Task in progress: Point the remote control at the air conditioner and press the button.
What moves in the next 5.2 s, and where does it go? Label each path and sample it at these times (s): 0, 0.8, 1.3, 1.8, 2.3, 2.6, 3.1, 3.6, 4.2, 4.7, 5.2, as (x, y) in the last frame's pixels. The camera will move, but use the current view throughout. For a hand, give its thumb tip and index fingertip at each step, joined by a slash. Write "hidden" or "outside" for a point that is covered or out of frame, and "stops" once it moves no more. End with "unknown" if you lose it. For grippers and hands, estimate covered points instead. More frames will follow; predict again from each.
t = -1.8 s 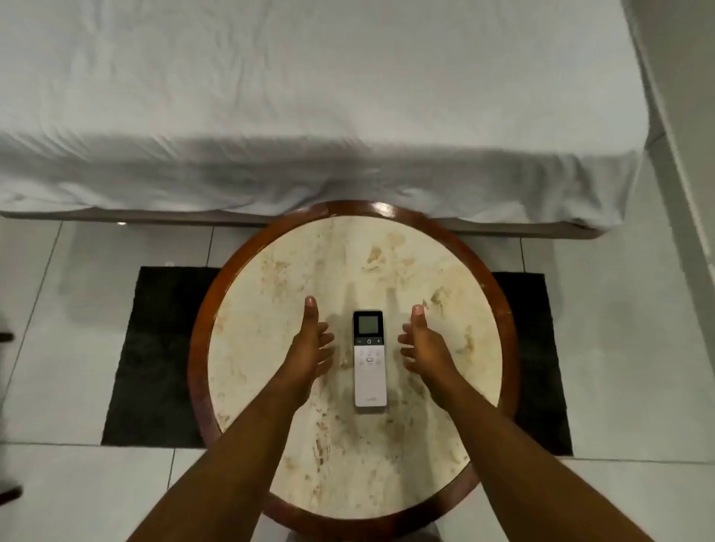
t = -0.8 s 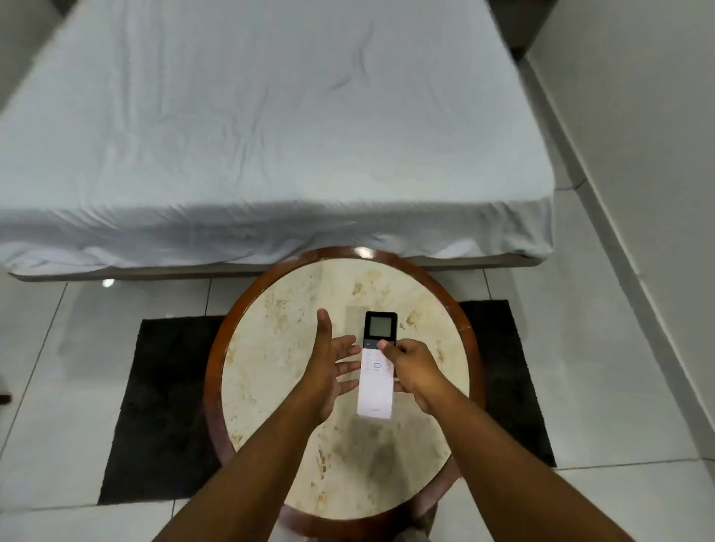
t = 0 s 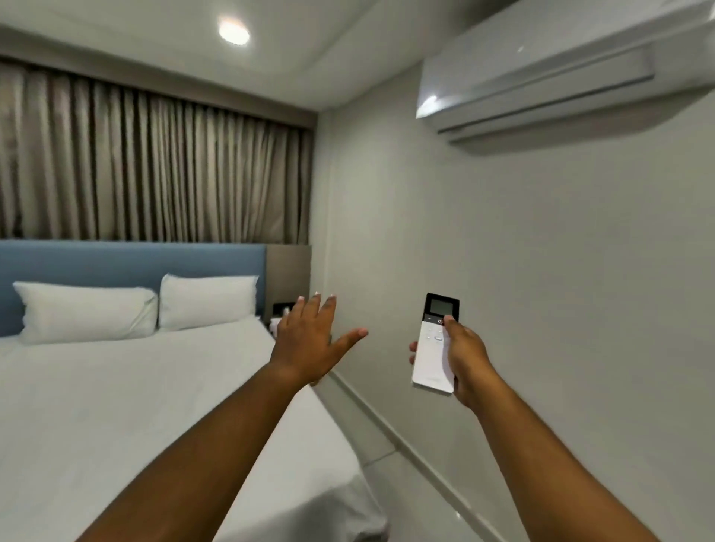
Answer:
white and black air conditioner remote: (437, 342) (626, 159) (630, 149) (629, 155) (637, 153) (633, 150) (619, 152) (610, 161) (607, 157) (608, 151) (606, 149)
left hand: (362, 329)/(331, 293) (532, 160)/(487, 99) (535, 153)/(488, 93) (528, 155)/(480, 96) (523, 155)/(470, 99) (519, 156)/(465, 100) (511, 154)/(457, 98) (502, 158)/(453, 101) (495, 162)/(449, 103) (493, 158)/(446, 99) (486, 156)/(438, 97)
right hand: (445, 320)/(427, 334) (636, 118)/(617, 140) (628, 132)/(625, 131) (632, 130)/(626, 129) (641, 135)/(627, 136) (636, 130)/(622, 133) (623, 132)/(610, 135) (614, 142)/(603, 143) (611, 139)/(600, 140) (614, 132)/(603, 132) (613, 132)/(598, 131)

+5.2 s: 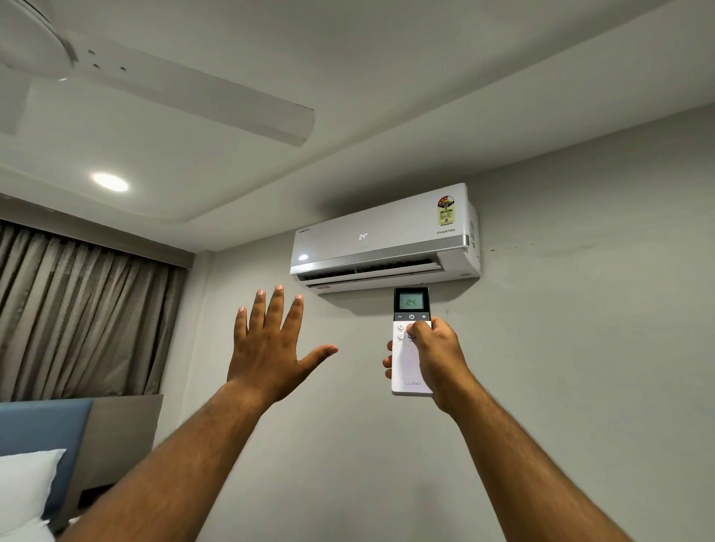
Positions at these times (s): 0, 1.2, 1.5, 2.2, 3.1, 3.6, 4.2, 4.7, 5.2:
white and black air conditioner remote: (412, 340) (419, 336) (418, 335) (405, 334) (398, 333) (394, 334) (396, 335) (393, 337) (382, 342)
left hand: (331, 345)/(295, 292) (342, 339)/(307, 284) (340, 338)/(306, 283) (333, 343)/(301, 287) (326, 341)/(293, 286) (320, 342)/(287, 287) (322, 346)/(288, 291) (320, 347)/(287, 293) (311, 349)/(279, 297)
right hand: (413, 329)/(406, 326) (421, 325)/(413, 323) (419, 323)/(412, 320) (406, 323)/(399, 321) (399, 323)/(392, 320) (396, 322)/(389, 319) (396, 324)/(388, 320) (393, 326)/(386, 324) (385, 327)/(377, 332)

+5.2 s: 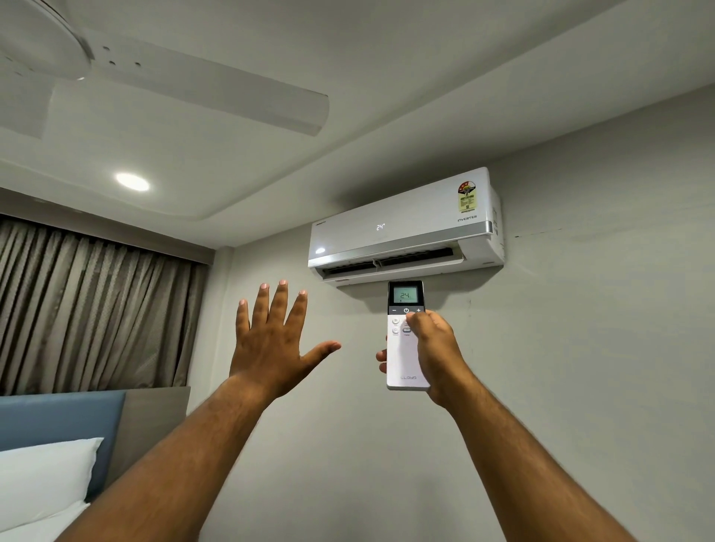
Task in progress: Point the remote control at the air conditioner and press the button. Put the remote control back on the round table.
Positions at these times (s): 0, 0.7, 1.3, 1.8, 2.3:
white and black air conditioner remote: (407, 333) (256, 400) outside hidden hidden
left hand: (333, 341)/(299, 288) (224, 378)/(232, 391) outside unknown
right hand: (409, 317)/(401, 323) (261, 380)/(250, 383) outside unknown

